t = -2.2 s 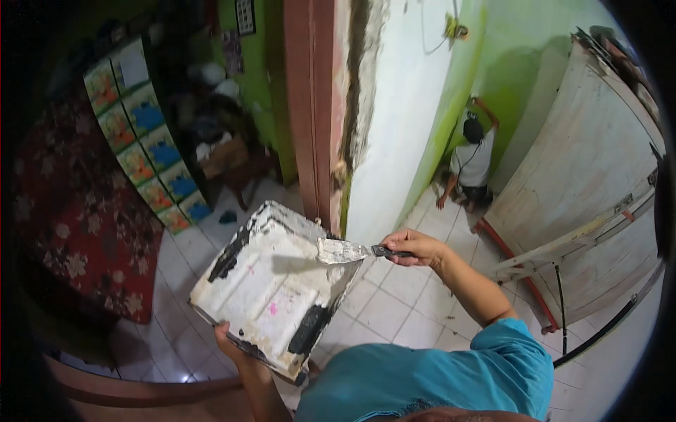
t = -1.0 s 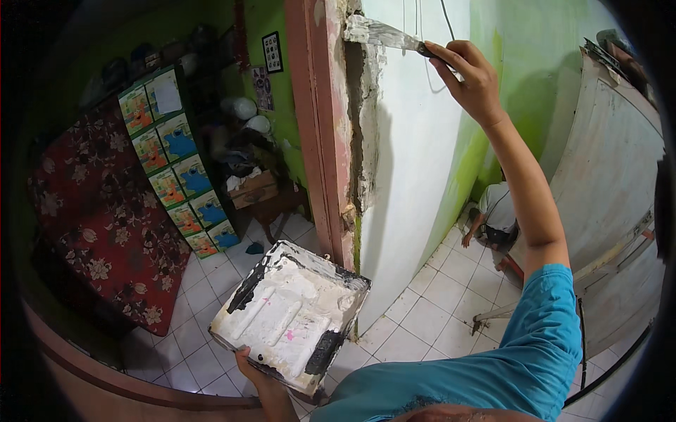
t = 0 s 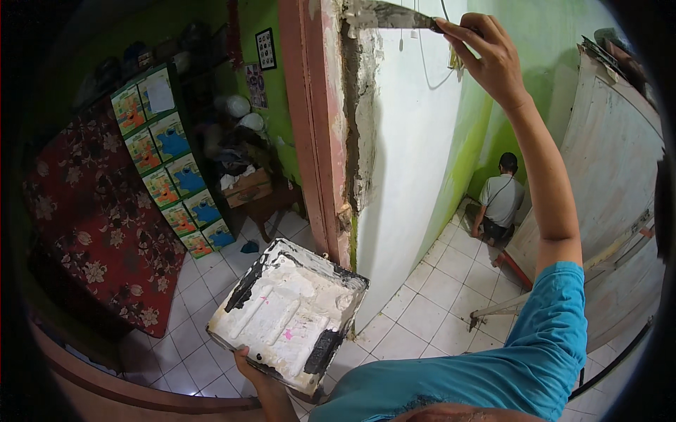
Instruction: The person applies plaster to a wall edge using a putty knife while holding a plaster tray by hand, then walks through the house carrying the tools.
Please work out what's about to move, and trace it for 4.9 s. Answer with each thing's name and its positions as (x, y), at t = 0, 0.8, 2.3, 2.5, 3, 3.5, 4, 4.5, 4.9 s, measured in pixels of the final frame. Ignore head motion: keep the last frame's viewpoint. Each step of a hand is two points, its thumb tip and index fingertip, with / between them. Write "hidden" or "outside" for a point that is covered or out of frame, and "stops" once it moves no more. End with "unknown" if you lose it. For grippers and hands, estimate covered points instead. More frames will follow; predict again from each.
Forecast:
putty knife with black handle: (407, 18) (399, 5) (414, 2) (393, 9) (392, 26) (384, 40) (388, 10) (399, 37) (419, 18)
right hand: (451, 35)/(437, 19) (442, 19)/(432, 7) (434, 5)/outside (437, 25)/(427, 14) (430, 55)/(418, 40) (425, 64)/(409, 48) (431, 25)/(418, 14) (427, 65)/(425, 42) (439, 43)/(439, 24)

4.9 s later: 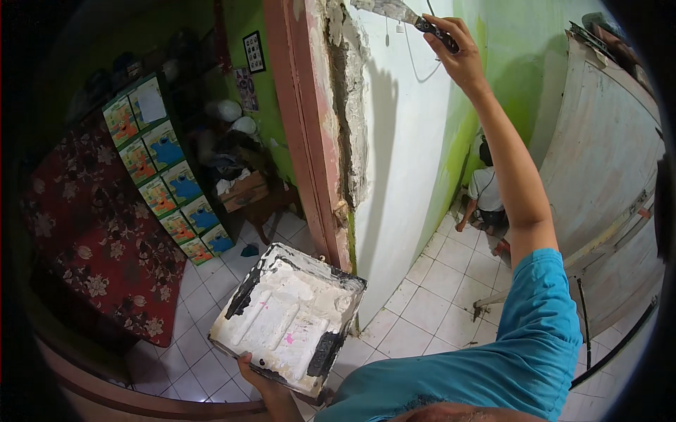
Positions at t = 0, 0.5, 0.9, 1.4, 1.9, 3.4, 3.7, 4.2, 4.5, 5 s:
plaster-covered black paint tray: (288, 316) (310, 312) (327, 309) (335, 308) (327, 310) (271, 328) (275, 324) stops
putty knife with black handle: (404, 14) (412, 13) (427, 12) (435, 10) hidden (367, 50) (378, 34) (367, 39) (364, 82) (365, 82)
left hand: (250, 355)/(253, 328) (276, 358)/(268, 337) (298, 359)/(283, 338) (309, 359)/(295, 340) (297, 359)/(286, 338) (229, 360)/(238, 331) (231, 356)/(240, 328) (235, 350)/(244, 322) stops
right hand: (425, 37)/(424, 18) (436, 26)/(431, 12) (445, 26)/(442, 12) (459, 23)/(456, 9) (466, 0)/outside (382, 82)/(388, 63) (392, 72)/(401, 54) (384, 74)/(387, 52) (381, 113)/(383, 92) (382, 118)/(383, 97)

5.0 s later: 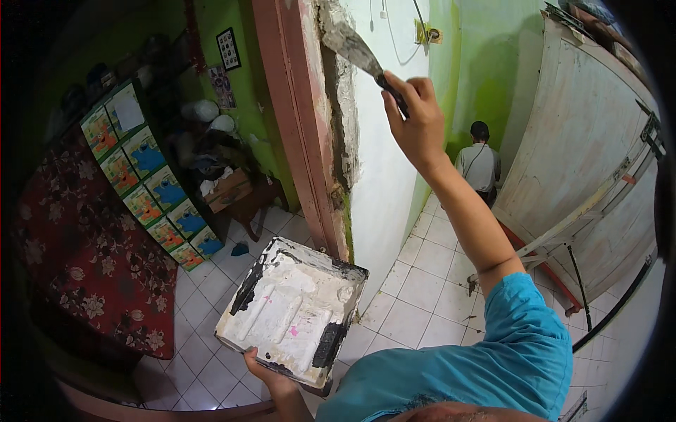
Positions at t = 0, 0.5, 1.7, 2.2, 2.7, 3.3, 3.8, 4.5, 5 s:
plaster-covered black paint tray: (292, 310) (294, 313) (320, 309) (311, 311) (301, 316) (297, 324) stops
putty knife with black handle: (369, 62) (379, 51) (413, 43) (394, 41) (381, 33) (389, 76) (376, 81) (388, 76) (377, 66)
left hand: (253, 348)/(258, 321) (255, 352)/(259, 325) (293, 357)/(283, 337) (282, 357)/(274, 331) (269, 361)/(266, 332) (266, 367)/(265, 338) (263, 366)/(262, 336) (270, 366)/(266, 336) (268, 365)/(267, 337)
right hand: (386, 95)/(387, 75) (398, 80)/(404, 58) (434, 56)/(431, 40) (426, 49)/(417, 34) (422, 36)/(412, 20) (420, 88)/(414, 73) (407, 94)/(402, 78) (421, 83)/(413, 70) (408, 76)/(401, 62)

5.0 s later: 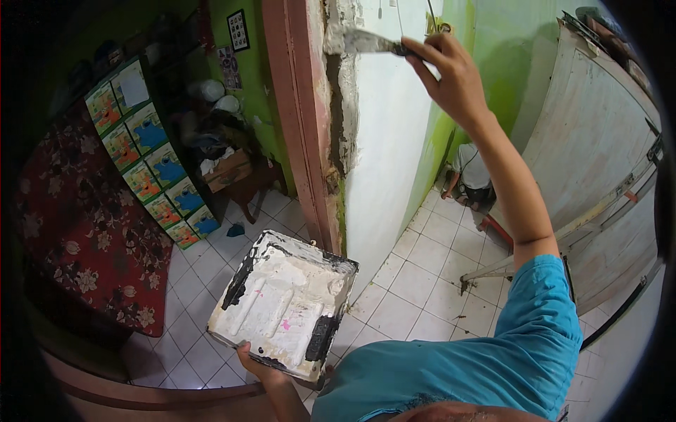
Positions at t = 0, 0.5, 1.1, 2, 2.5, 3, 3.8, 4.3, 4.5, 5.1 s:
plaster-covered black paint tray: (283, 304) (289, 306) (295, 303) (299, 299) (302, 295) (300, 297) (299, 296) (288, 297) (282, 298) (280, 297)
putty knife with black handle: (380, 44) (411, 18) (400, 86) (396, 57) (421, 55) (397, 64) (414, 58) (390, 81) (380, 78) (385, 68)
left hand: (246, 344)/(249, 316) (254, 349)/(254, 320) (260, 349)/(256, 321) (266, 342)/(261, 319) (267, 339)/(262, 316) (267, 340)/(260, 318) (266, 337)/(259, 318) (253, 334)/(254, 309) (245, 334)/(248, 309) (243, 331)/(248, 305)
right hand: (412, 57)/(405, 43) (427, 44)/(429, 27) (413, 107)/(418, 92) (421, 68)/(418, 53) (442, 69)/(439, 54) (427, 62)/(416, 68) (443, 58)/(436, 64) (417, 99)/(414, 87) (406, 93)/(405, 82) (412, 81)/(411, 69)

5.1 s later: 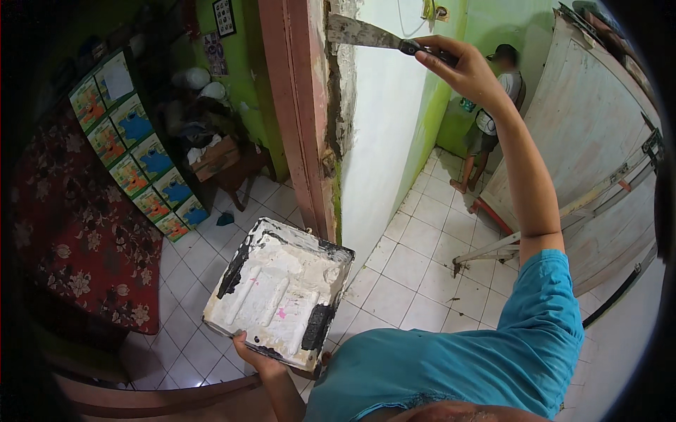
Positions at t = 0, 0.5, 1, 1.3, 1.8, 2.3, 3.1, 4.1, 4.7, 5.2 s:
plaster-covered black paint tray: (279, 292) (283, 291) (285, 295) (287, 293) (289, 286) (288, 285) (287, 287) (237, 300) (221, 270) (237, 273)
putty knife with black handle: (388, 41) (379, 49) (382, 49) (386, 86) (383, 76) (392, 64) (389, 66) (318, 257) (311, 279) (383, 297)
left hand: (243, 332)/(245, 304) (247, 332)/(249, 303) (249, 337)/(249, 308) (251, 337)/(249, 310) (256, 331)/(254, 301) (257, 330)/(253, 302) (257, 332)/(252, 308) (214, 335)/(217, 316) (196, 300)/(203, 289) (209, 301)/(216, 293)
right hand: (419, 55)/(415, 43) (403, 71)/(403, 57) (402, 73)/(396, 71) (402, 108)/(393, 106) (400, 100)/(399, 91) (415, 73)/(412, 68) (417, 75)/(415, 68) (335, 267)/(336, 263) (318, 291)/(326, 292) (383, 308)/(391, 312)

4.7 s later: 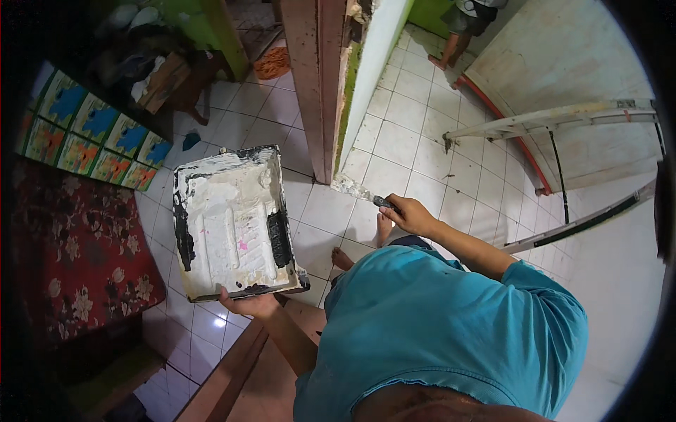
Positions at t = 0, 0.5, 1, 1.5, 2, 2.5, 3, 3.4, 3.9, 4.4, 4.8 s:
plaster-covered black paint tray: (235, 225) (262, 221) (371, 227) (462, 211) (532, 181) (551, 177) (561, 166) (564, 177) (547, 174) (534, 162) (538, 154)
putty knife with black handle: (365, 195) (438, 197) (487, 190) (518, 200) (554, 214) (555, 253) (548, 252) (544, 261) (540, 266) (527, 253) (527, 226)
left hand: (223, 288)/(221, 262) (244, 284)/(242, 261) (378, 297)/(351, 280) (475, 252)/(452, 244) (541, 192)/(525, 180) (549, 176)/(538, 166) (554, 158)/(544, 152) (558, 166)/(549, 157) (539, 165)/(527, 158) (524, 152)/(510, 147) (528, 152)/(515, 138)
right hand: (382, 211)/(387, 208) (441, 212)/(446, 214) (489, 201)/(492, 203) (521, 205)/(522, 208) (554, 223)/(551, 225) (552, 259)/(548, 262) (545, 260)/(540, 263) (540, 268)/(535, 271) (536, 272)/(531, 276) (525, 261)/(521, 265) (525, 234)/(521, 241)

